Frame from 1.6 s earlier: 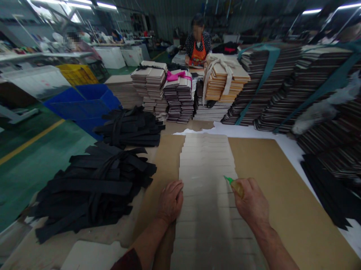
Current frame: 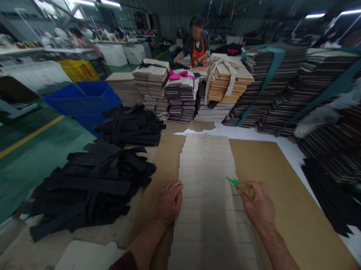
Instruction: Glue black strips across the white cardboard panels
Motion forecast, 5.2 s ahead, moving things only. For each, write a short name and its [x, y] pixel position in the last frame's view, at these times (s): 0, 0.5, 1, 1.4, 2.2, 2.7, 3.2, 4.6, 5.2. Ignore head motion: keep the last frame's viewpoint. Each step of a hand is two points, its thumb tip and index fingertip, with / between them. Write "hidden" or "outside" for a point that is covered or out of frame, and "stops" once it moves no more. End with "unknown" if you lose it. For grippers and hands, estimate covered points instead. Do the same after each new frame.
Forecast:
glue squeeze bottle with green nozzle: [244, 189] [227, 191] [210, 190] [201, 191] [198, 182] [203, 181] [210, 182] [235, 182] [235, 183]
right hand: [239, 189]/[243, 186] [228, 191]/[231, 187] [208, 191]/[209, 187] [197, 193]/[197, 189] [195, 182]/[196, 178] [201, 182]/[203, 179] [209, 183]/[209, 179] [232, 182]/[234, 179] [234, 183]/[236, 180]

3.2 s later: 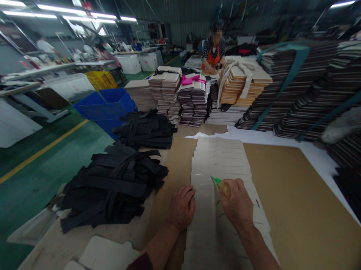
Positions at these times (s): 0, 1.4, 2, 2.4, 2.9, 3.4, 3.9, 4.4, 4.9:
glue squeeze bottle with green nozzle: [224, 187] [252, 190] [251, 191] [254, 191] [255, 181] [253, 177] [238, 174] [218, 172] [208, 171]
right hand: [223, 188]/[223, 185] [248, 190]/[251, 187] [250, 191]/[253, 188] [252, 190]/[256, 188] [253, 181]/[256, 178] [248, 176]/[251, 174] [233, 174]/[236, 170] [217, 173]/[219, 169] [207, 172]/[208, 168]

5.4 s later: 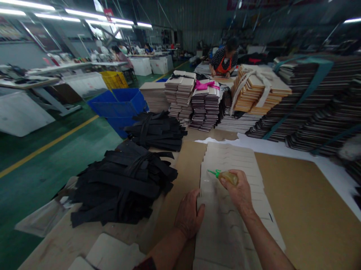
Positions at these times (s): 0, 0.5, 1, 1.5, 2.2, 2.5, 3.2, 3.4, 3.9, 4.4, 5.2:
glue squeeze bottle with green nozzle: [227, 177] [221, 169] [216, 170] [229, 171] [247, 174] [250, 175] [265, 179] [272, 179] [271, 172] [262, 170] [239, 163]
left hand: [201, 205]/[202, 192] [199, 180]/[204, 177] stops
right hand: [224, 178]/[228, 173] [219, 170]/[222, 166] [216, 170]/[217, 167] [226, 171]/[228, 168] [244, 174]/[247, 171] [249, 176]/[252, 172] [264, 179]/[268, 176] [266, 179]/[270, 177] [267, 171]/[274, 170] [260, 170]/[265, 168] [236, 164]/[239, 161]

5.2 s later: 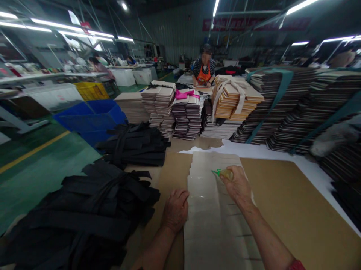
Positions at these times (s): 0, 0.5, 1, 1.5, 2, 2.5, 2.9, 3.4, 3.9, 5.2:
glue squeeze bottle with green nozzle: [226, 174] [211, 174] [220, 175] [208, 169] [218, 168] [216, 168] [231, 169] [233, 170] [249, 171] [253, 165]
right hand: [223, 176]/[225, 171] [208, 176]/[210, 171] [216, 175]/[221, 171] [207, 169]/[209, 165] [215, 170]/[217, 166] [217, 170]/[219, 166] [229, 169]/[231, 165] [233, 170]/[236, 166] [245, 171]/[248, 168] [249, 166]/[254, 163]

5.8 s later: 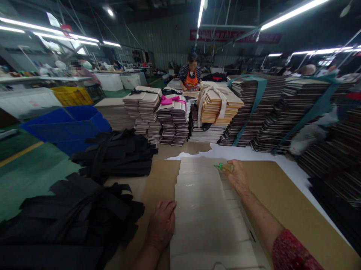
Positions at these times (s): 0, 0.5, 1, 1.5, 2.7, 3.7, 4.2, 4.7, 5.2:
glue squeeze bottle with green nozzle: [226, 167] [221, 166] [210, 165] [195, 167] [197, 160] [204, 161] [208, 160] [214, 159] [217, 160]
right hand: [226, 168]/[229, 164] [217, 167]/[220, 163] [208, 166]/[210, 162] [194, 168]/[195, 164] [194, 161]/[196, 157] [201, 162]/[204, 157] [207, 160]/[209, 157] [211, 160]/[213, 156] [214, 160]/[217, 156]

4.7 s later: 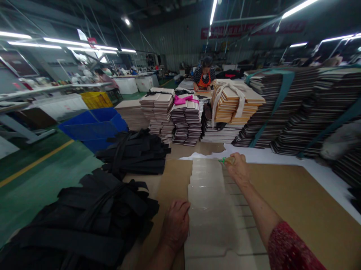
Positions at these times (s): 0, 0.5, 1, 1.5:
glue squeeze bottle with green nozzle: [229, 160] [233, 161] [233, 162] [241, 163]
right hand: [227, 161]/[229, 157] [230, 162]/[232, 157] [234, 163]/[236, 159] [238, 163]/[241, 159]

